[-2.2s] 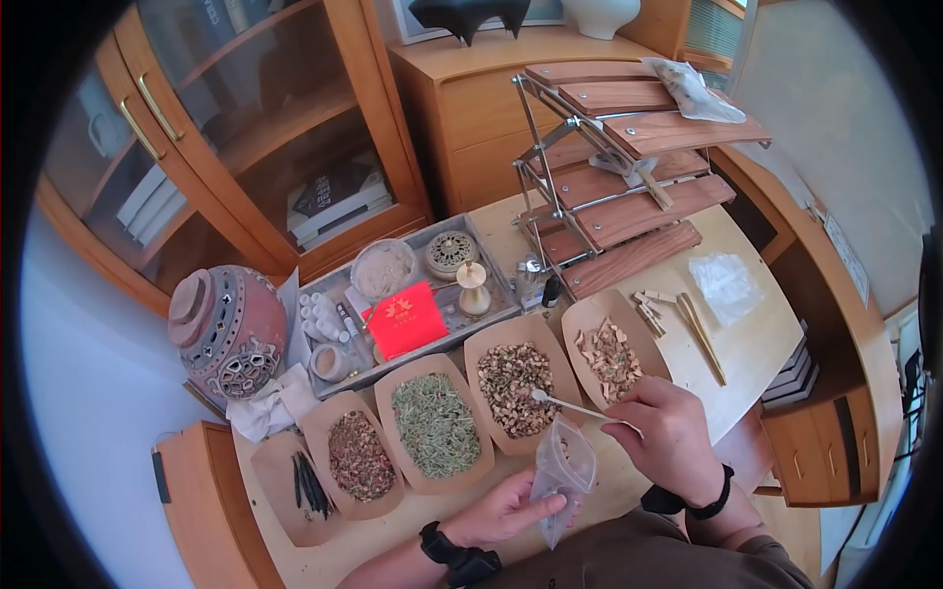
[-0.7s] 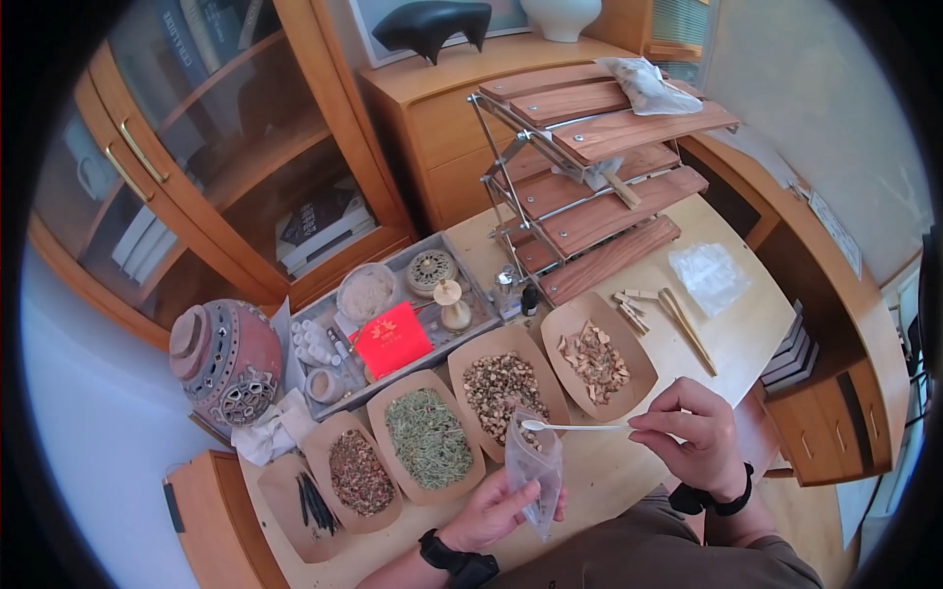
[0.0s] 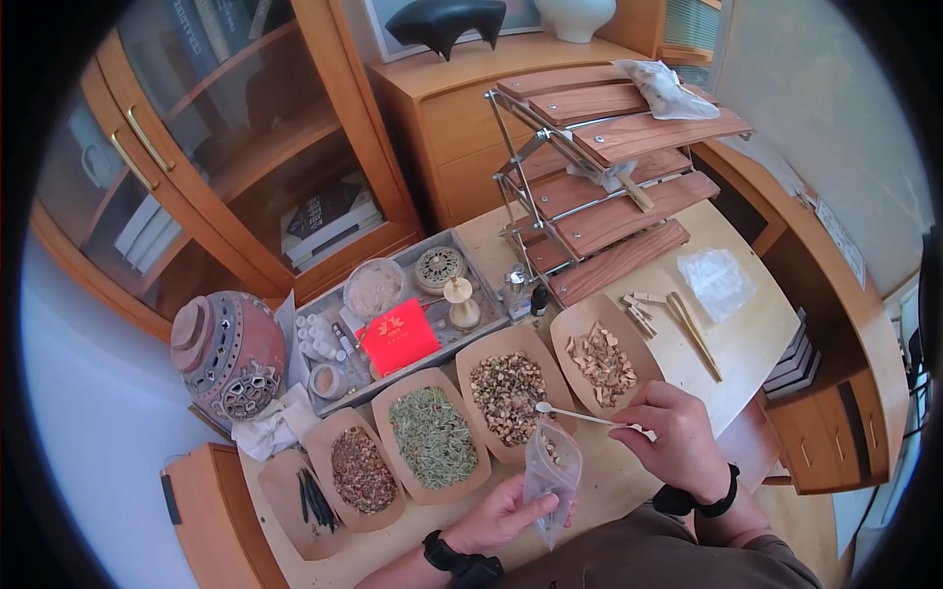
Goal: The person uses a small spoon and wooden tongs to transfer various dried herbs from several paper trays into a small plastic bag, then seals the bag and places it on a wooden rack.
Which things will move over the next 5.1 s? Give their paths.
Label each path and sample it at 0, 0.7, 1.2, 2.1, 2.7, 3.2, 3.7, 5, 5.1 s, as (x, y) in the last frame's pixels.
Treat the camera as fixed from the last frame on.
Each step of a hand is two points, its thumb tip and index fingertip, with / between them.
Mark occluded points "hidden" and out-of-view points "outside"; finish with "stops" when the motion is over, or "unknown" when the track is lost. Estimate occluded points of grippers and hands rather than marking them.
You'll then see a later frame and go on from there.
small long-handled spoon: (589, 418) (547, 396) (583, 398) (596, 432) (597, 413) (586, 417) hidden (575, 424) (575, 424)
right hand: (618, 434)/(620, 421) (573, 412)/(575, 400) (623, 420)/(626, 403) (646, 439)/(650, 424) (638, 433)/(642, 417) (625, 438)/(629, 421) unknown

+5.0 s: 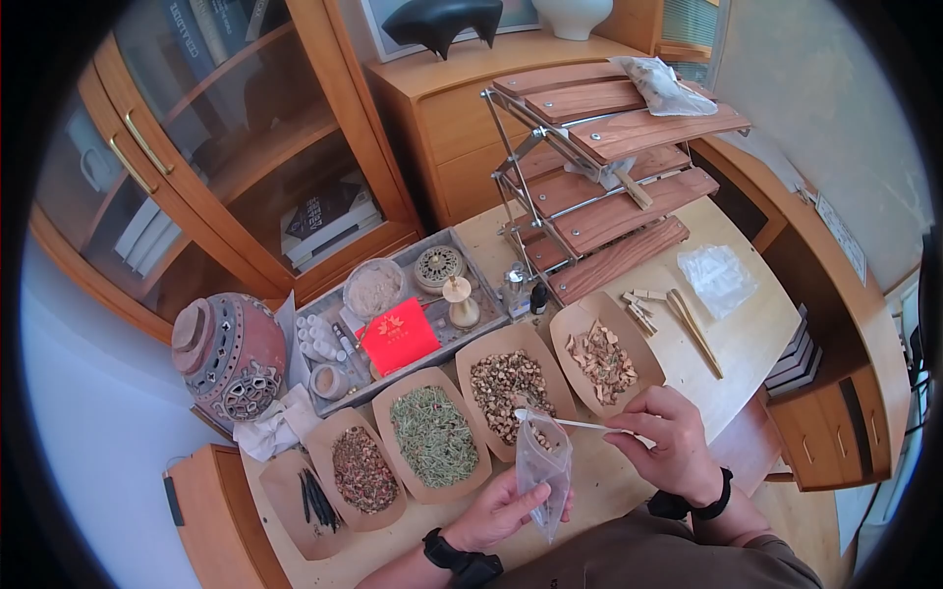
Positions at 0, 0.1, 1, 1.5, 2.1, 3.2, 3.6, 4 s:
small clear plastic bag: hidden hidden (543, 470) (543, 471) (542, 469) (548, 489) (559, 486) (560, 485)

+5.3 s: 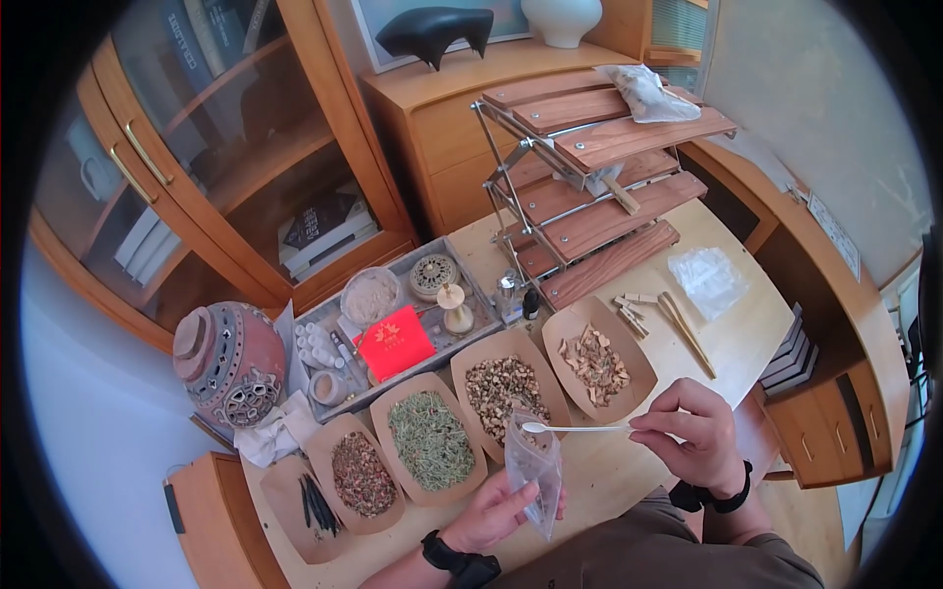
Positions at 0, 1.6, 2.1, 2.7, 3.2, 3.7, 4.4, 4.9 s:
small long-handled spoon: (584, 428) (565, 419) (558, 417) (552, 405) (575, 422) (545, 426) (549, 422) (547, 433)
left hand: (531, 485)/(556, 470) (542, 495)/(561, 473) (542, 494)/(561, 472) (542, 495)/(563, 474) (547, 501)/(565, 486) (547, 503)/(565, 481) (537, 495)/(552, 472) (545, 493)/(551, 478)
right hand: (634, 439)/(638, 422) (598, 434)/(600, 423) (591, 431)/(591, 418) (591, 424)/(591, 411) (611, 435)/(613, 422) (575, 437)/(577, 425) (580, 440)/(581, 426) (564, 510)/(560, 487)

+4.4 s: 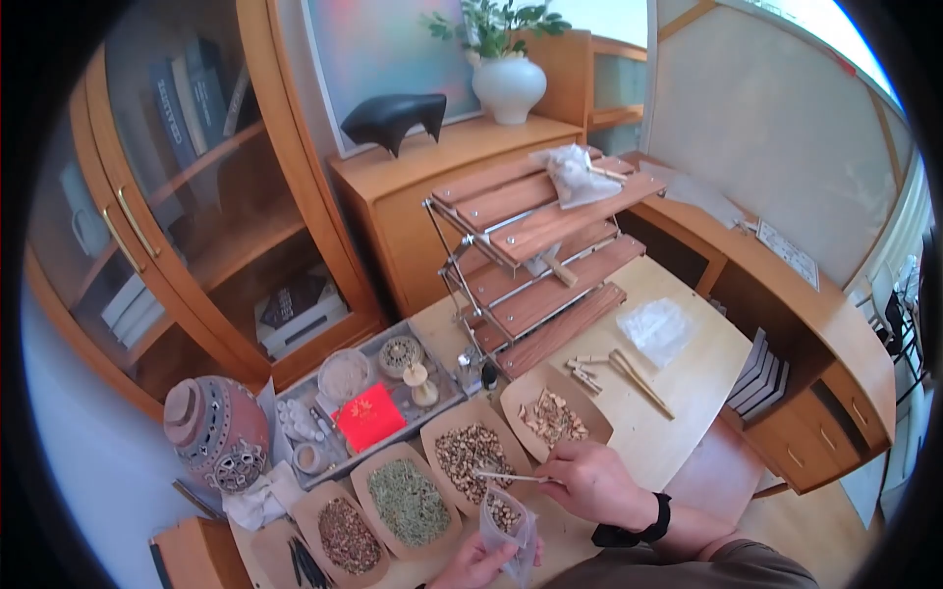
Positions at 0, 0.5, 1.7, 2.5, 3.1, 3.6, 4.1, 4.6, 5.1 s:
small long-handled spoon: (513, 477) (506, 484) (508, 478) (493, 472) (492, 470) (507, 461) (523, 482) (526, 463) (511, 466)
small clear plastic bag: (508, 533) (501, 521) (529, 542) (514, 536) (507, 532) (496, 527) (500, 526) (521, 529) (526, 529)
left hand: (510, 542)/(524, 522) (516, 539)/(522, 526) (545, 566)/(557, 539) (541, 560)/(546, 532) (532, 553)/(537, 532) (513, 541)/(517, 508) (518, 541)/(522, 529) (533, 550)/(535, 541) (539, 554)/(537, 536)
right hand: (543, 490)/(543, 477) (530, 548)/(523, 529) (548, 496)/(539, 475) (528, 484)/(525, 472) (525, 478)/(531, 475) (540, 471)/(543, 468) (576, 479)/(575, 475) (568, 469)/(570, 463) (560, 473)/(564, 471)

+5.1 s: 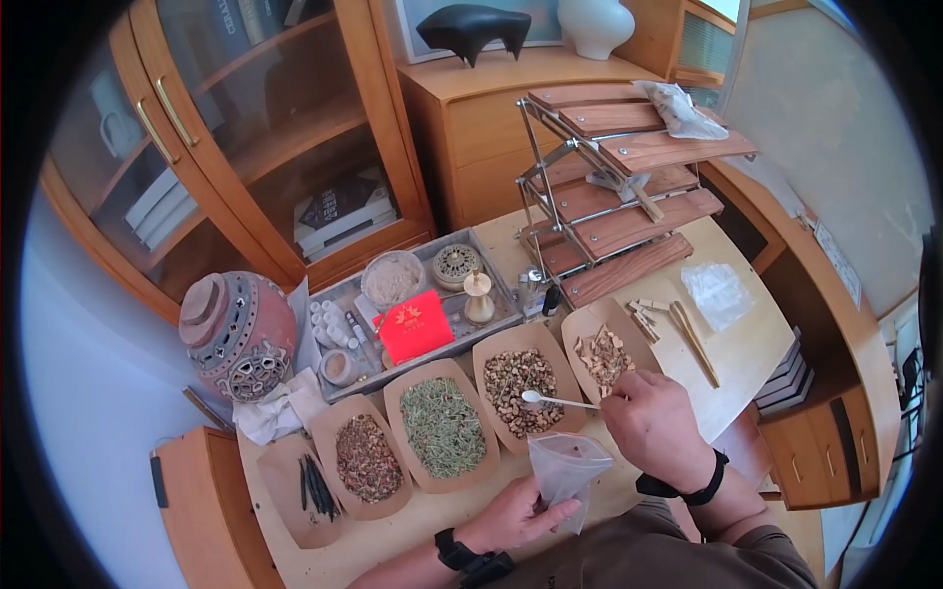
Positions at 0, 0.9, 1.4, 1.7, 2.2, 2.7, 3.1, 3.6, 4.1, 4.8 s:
small long-handled spoon: (566, 402) (566, 389) (550, 385) (558, 387) (588, 414) (602, 416) (601, 396) (584, 378) (547, 382) (593, 384)
small clear plastic bag: (564, 474) (571, 476) (558, 471) (551, 466) (549, 461) (547, 461) (550, 459) (568, 469) (564, 466) (555, 458)
left hand: (574, 505)/(573, 484) (573, 507)/(579, 469) (567, 499)/(573, 474) (557, 492)/(569, 474) (555, 483)/(564, 457) (550, 483)/(550, 447) (556, 483)/(557, 453) (564, 494)/(571, 455) (563, 493)/(570, 461) (556, 485)/(561, 451)
right hand: (616, 417)/(620, 417) (608, 405)/(614, 402) (575, 399)/(581, 399) (592, 401)/(585, 393) (637, 417)/(635, 408) (650, 420)/(647, 411) (648, 410)/(651, 401) (621, 392)/(625, 392) (575, 393)/(575, 388) (635, 396)/(630, 387)

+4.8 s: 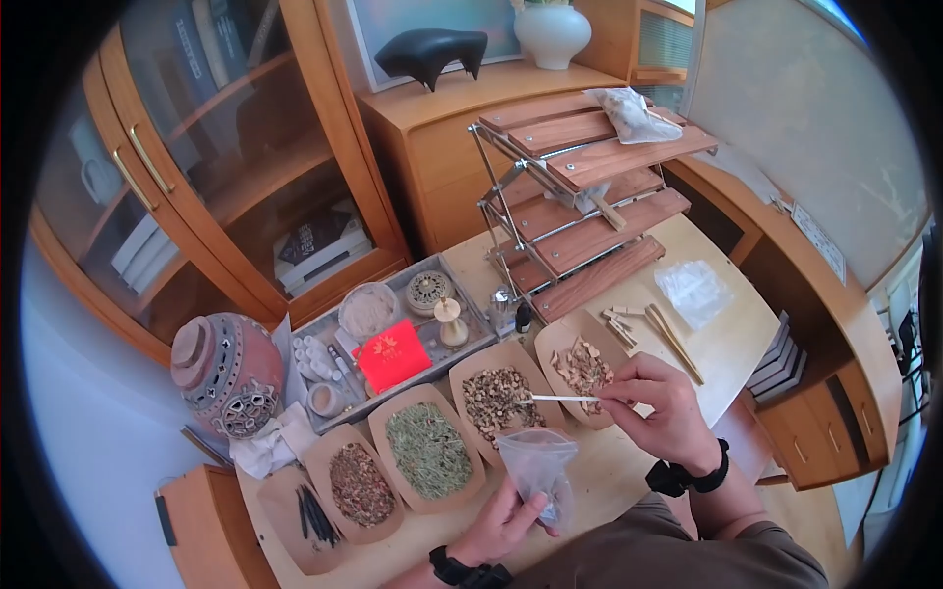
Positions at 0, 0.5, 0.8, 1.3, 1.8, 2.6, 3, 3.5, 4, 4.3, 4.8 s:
small long-handled spoon: (566, 398) (571, 429) (585, 401) (558, 419) (522, 405) (573, 417) (569, 437) (566, 469) (567, 472) (578, 469) (566, 461)
small clear plastic bag: (539, 471) (539, 471) (538, 471) (556, 480) (549, 474) (536, 472) (539, 475) (542, 486) (550, 489) (552, 492) (545, 485)
left hand: (541, 497)/(545, 464) (540, 495)/(538, 454) (536, 494)/(539, 456) (555, 510)/(558, 480) (552, 505)/(558, 482) (537, 490)/(539, 451) (539, 493)/(537, 455) (550, 505)/(536, 458) (538, 496)/(545, 458) (533, 490)/(544, 457) (560, 507)/(546, 461)
right hand: (609, 405)/(603, 397) (630, 422)/(622, 413) (636, 404)/(634, 393) (597, 420)/(599, 418) (553, 411)/(551, 405) (621, 415)/(615, 406) (631, 426)/(622, 418) (618, 454)/(609, 448) (621, 463)/(607, 450) (631, 463)/(619, 452) (614, 448)/(605, 440)

